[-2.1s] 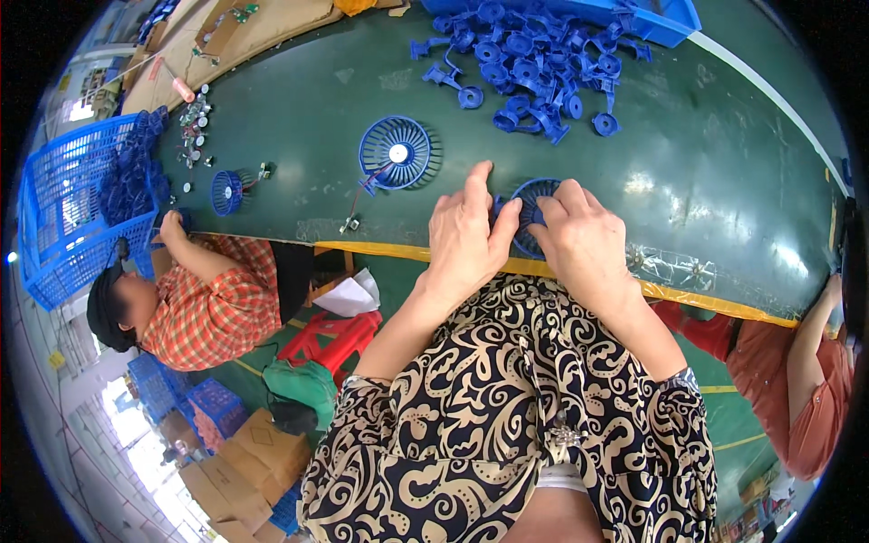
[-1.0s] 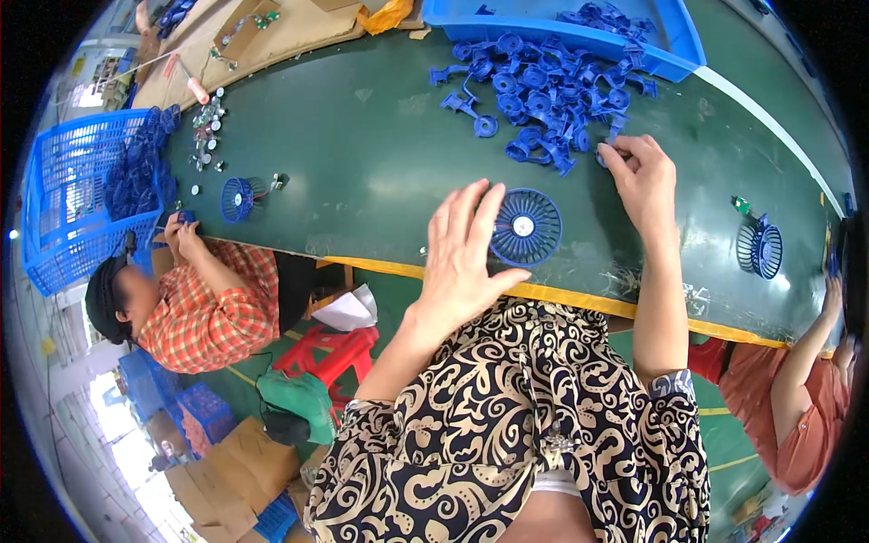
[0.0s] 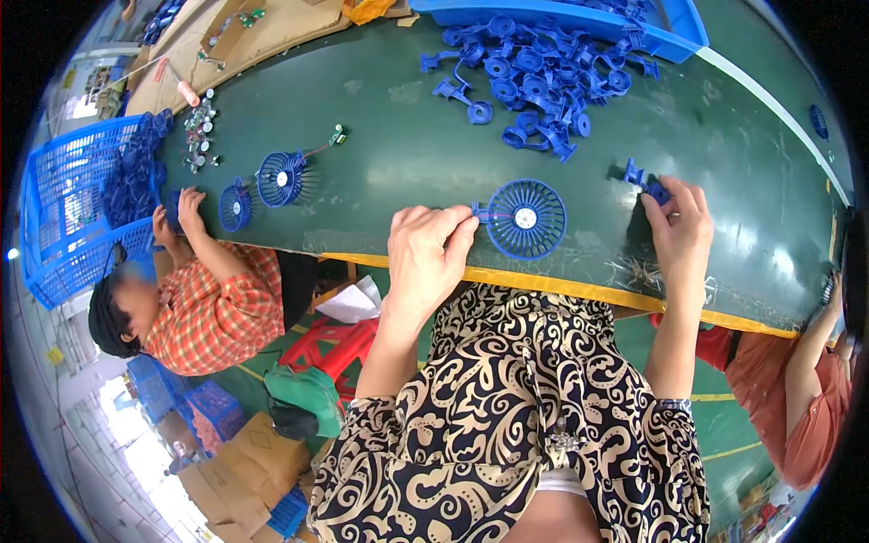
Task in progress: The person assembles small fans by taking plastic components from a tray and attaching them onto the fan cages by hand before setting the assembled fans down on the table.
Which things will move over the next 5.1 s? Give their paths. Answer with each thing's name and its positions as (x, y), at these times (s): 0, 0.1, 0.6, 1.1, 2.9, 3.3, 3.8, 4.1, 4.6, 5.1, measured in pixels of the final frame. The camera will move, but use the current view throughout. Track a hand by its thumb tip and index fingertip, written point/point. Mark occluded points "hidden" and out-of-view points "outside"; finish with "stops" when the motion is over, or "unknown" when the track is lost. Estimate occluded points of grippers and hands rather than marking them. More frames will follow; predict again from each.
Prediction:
blue fan cage: (525, 219) (528, 221) (536, 224) (534, 225) (747, 213) (747, 213) (747, 213) hidden hidden hidden
blue fan cage: (281, 179) (281, 179) (281, 179) (281, 179) (324, 166) (479, 193) (490, 187) (493, 190) (512, 197) (541, 218)
blue plastic bracket: (644, 182) (632, 188) (519, 215) (516, 222) (745, 206) (745, 206) (745, 206) hidden hidden hidden
blue plastic bracket: hidden hidden hidden hidden hidden hidden (596, 153) (627, 160) (663, 174) (525, 215)
left hand: (474, 222)/(469, 214) (475, 223)/(470, 217) (486, 227)/(478, 225) (478, 226)/(475, 220) (355, 178)/(337, 182) (475, 239)/(470, 204) (447, 209)/(438, 183) (446, 208)/(440, 198) (458, 208)/(455, 204) (485, 213)/(480, 215)
right hand: (648, 197)/(662, 180) (628, 205)/(643, 185) (534, 230)/(543, 206) (533, 240)/(537, 215) (549, 143)/(547, 134) (553, 132)/(551, 121) (612, 148)/(615, 120) (636, 157)/(649, 127) (672, 184)/(676, 163) (533, 234)/(543, 206)

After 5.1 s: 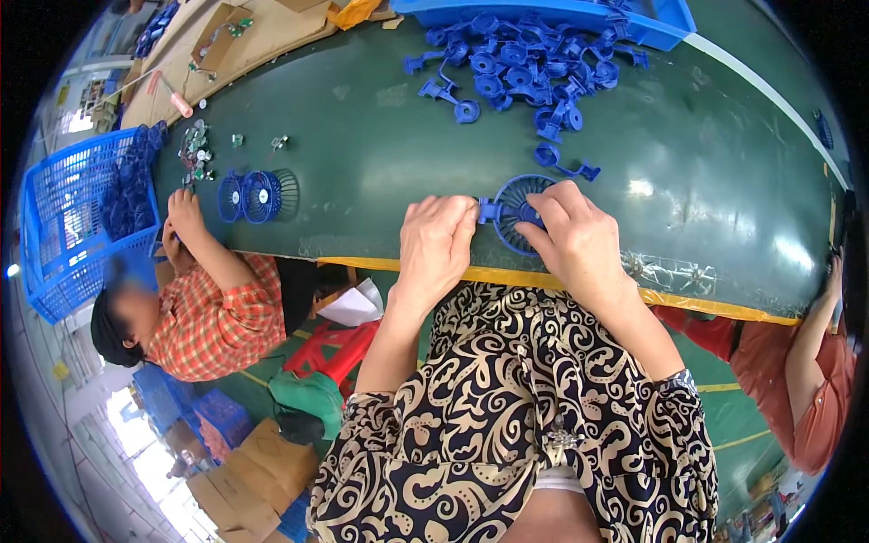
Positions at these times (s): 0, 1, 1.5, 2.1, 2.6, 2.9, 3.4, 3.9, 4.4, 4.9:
blue fan cage: (528, 214) (528, 217) (526, 220) (525, 221) (536, 222) (709, 200) (768, 203) hidden hidden hidden
blue fan cage: (262, 197) (262, 197) (262, 197) (262, 197) (262, 197) (262, 197) (435, 198) (451, 220) (466, 220) (500, 228)
blue plastic bracket: (511, 212) (504, 219) (505, 222) (506, 221) (517, 220) (699, 193) (764, 196) hidden hidden hidden
blue plastic bracket: (562, 164) (562, 164) (562, 164) (562, 164) (562, 164) (562, 164) (557, 160) (635, 202) (648, 195) (486, 220)
left hand: (474, 211)/(470, 214) (515, 211)/(477, 163) (506, 207)/(474, 165) (514, 209)/(481, 166) (475, 192)/(453, 160) (287, 197)/(262, 191) (453, 241)/(440, 189) (405, 229)/(400, 171) (419, 224)/(414, 203) (452, 234)/(448, 230)
right hand: (524, 230)/(532, 201) (532, 226)/(534, 198) (526, 233)/(532, 202) (532, 227)/(532, 203) (540, 247)/(554, 203) (696, 226)/(716, 204) (576, 176)/(571, 153) (636, 198)/(648, 162) (652, 207)/(662, 187) (505, 234)/(509, 207)

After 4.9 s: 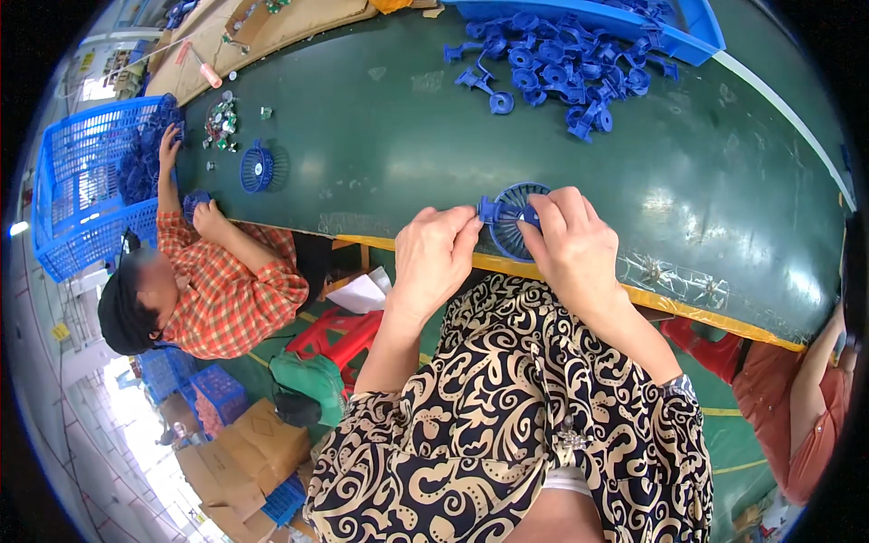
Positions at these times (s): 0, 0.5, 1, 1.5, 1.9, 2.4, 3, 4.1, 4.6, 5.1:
blue fan cage: (524, 221) (522, 222) (522, 222) (521, 222) (525, 224) (523, 227) (530, 223) (778, 215) stops
blue fan cage: (257, 167) (257, 167) (257, 167) (257, 167) (257, 167) (257, 167) (257, 167) (276, 173) (383, 139) (385, 143)
blue fan cage: hidden hidden (248, 173) (248, 173) (248, 173) (248, 173) (248, 173) (271, 173) (385, 136) (390, 138)
blue plastic bracket: (511, 212) (506, 212) (504, 223) (507, 219) (511, 223) (507, 226) (514, 222) (781, 208) stops
blue plastic bracket: hidden hidden hidden hidden hidden hidden hidden (588, 125) (588, 118) (609, 105)
left hand: (475, 223)/(471, 219) (472, 222)/(466, 217) (466, 222)/(465, 218) (493, 213)/(474, 187) (495, 216)/(477, 183) (472, 206)/(472, 196) (500, 210)/(475, 177) (269, 162)/(244, 163) (383, 197)/(378, 173) (409, 181)/(349, 134)
right hand: (528, 227)/(534, 201) (529, 227)/(534, 201) (526, 240)/(528, 214) (527, 240)/(533, 222) (526, 236)/(529, 215) (532, 240)/(534, 219) (518, 241)/(526, 209) (604, 142)/(616, 121) (581, 117)/(603, 110) (599, 108)/(613, 106)

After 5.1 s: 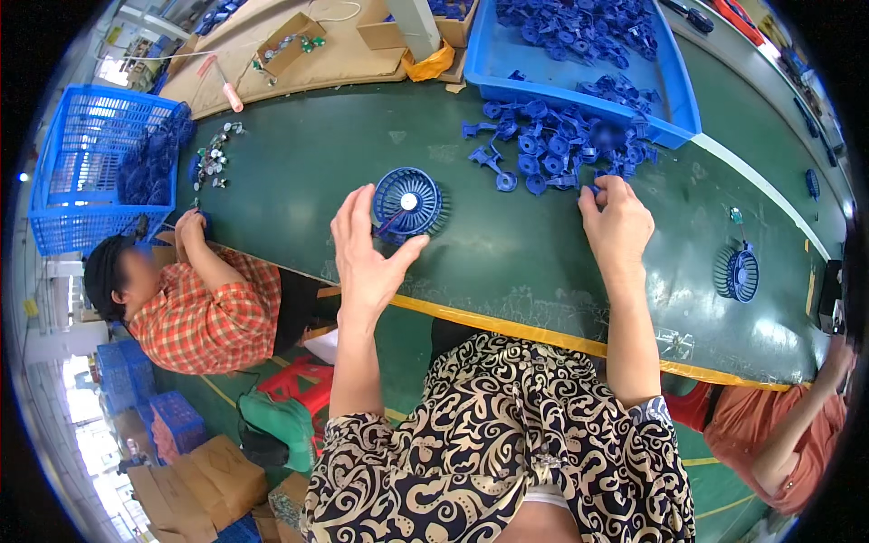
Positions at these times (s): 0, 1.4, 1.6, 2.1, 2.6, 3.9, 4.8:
blue fan cage: (406, 204) (537, 264) (534, 265) (541, 272) (537, 274) (738, 284) (738, 284)
blue fan cage: (407, 200) (412, 204) (412, 204) (412, 204) (412, 204) (436, 220) (537, 274)
blue plastic bracket: (596, 186) (643, 258) (643, 267) (544, 271) (524, 271) (738, 278) (738, 278)
blue plastic bracket: hidden (629, 200) (629, 200) (629, 200) (629, 200) (629, 200) (625, 236)
left hand: (417, 240)/(370, 189) (493, 281)/(490, 243) (486, 271)/(482, 255) (488, 270)/(488, 263) (491, 270)/(488, 272) (457, 245)/(417, 197) (489, 273)/(487, 258)
right hand: (587, 189)/(599, 187) (649, 257)/(662, 239) (653, 266)/(660, 247) (549, 280)/(564, 259) (533, 288)/(543, 269) (661, 255)/(673, 241) (624, 241)/(635, 233)

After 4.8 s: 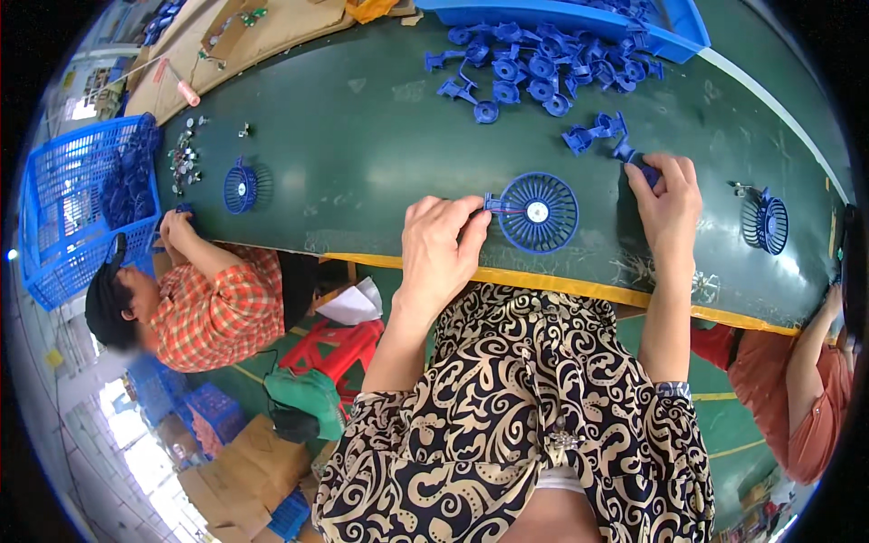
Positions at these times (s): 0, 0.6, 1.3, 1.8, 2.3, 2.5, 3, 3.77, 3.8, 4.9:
blue fan cage: (538, 213) (542, 217) (543, 217) (599, 211) (763, 232) stops
blue fan cage: (240, 189) (240, 189) (240, 189) (240, 189) (260, 194) (326, 190) (441, 196) (479, 195) (477, 197) (504, 217)
blue plastic bracket: (637, 163) (532, 215) (526, 214) (584, 209) (768, 226) stops
blue plastic bracket: (588, 136) (588, 136) (588, 136) (588, 136) (588, 136) (586, 132) (602, 125) (654, 148) (654, 151) (488, 215)
left hand: (484, 217)/(479, 200) (487, 218)/(483, 217) (507, 211)/(489, 194) (443, 173)/(426, 152) (280, 194)/(260, 186) (376, 202)/(343, 176) (456, 235)/(448, 208) (452, 242)/(465, 195) (443, 238)/(453, 187) (449, 219)/(448, 216)
right hand: (635, 168)/(647, 159) (544, 226)/(556, 199) (543, 234)/(544, 208) (594, 249)/(608, 210) (668, 181)/(675, 165) (615, 142)/(611, 126) (609, 118)/(616, 133) (648, 148)/(655, 128) (652, 147)/(657, 126) (508, 231)/(513, 204)

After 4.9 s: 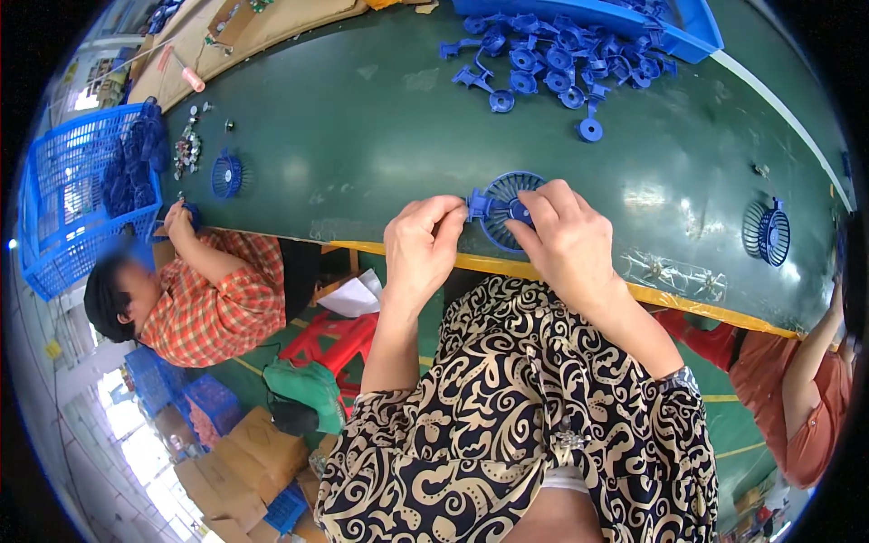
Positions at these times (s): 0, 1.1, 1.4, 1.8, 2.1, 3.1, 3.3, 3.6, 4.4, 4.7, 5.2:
blue fan cage: (516, 210) (524, 212) (667, 205) (767, 214) stops
blue fan cage: (227, 175) (227, 175) (227, 175) (227, 175) (227, 175) (402, 153) (468, 161) (539, 195) (583, 210) stops
blue fan cage: hidden hidden hidden hidden (205, 178) (340, 172) (389, 177) stops
blue plastic bracket: (500, 208) (506, 212) (664, 200) (767, 207) stops
blue plastic bracket: (591, 122) (591, 122) (591, 122) (591, 122) (592, 143) (648, 179) (663, 189) (659, 184) (662, 184) (596, 203) (556, 209)
left hand: (458, 211)/(457, 208) (485, 199)/(466, 168) (470, 191)/(455, 165) (482, 187)/(469, 166) (461, 187)/(455, 166) (407, 180)/(381, 156) (464, 213)/(448, 173) (554, 270)/(559, 217) (516, 211)/(510, 206) (520, 210)/(517, 204) (524, 206)/(518, 205)
right hand: (518, 225)/(525, 197) (514, 249)/(522, 207) (664, 227)/(683, 205) (601, 150)/(608, 124) (586, 142)/(592, 131) (646, 189)/(657, 175) (659, 201)/(672, 185) (656, 200)/(670, 182) (657, 203)/(672, 181) (597, 217)/(611, 189) (570, 229)/(574, 201)

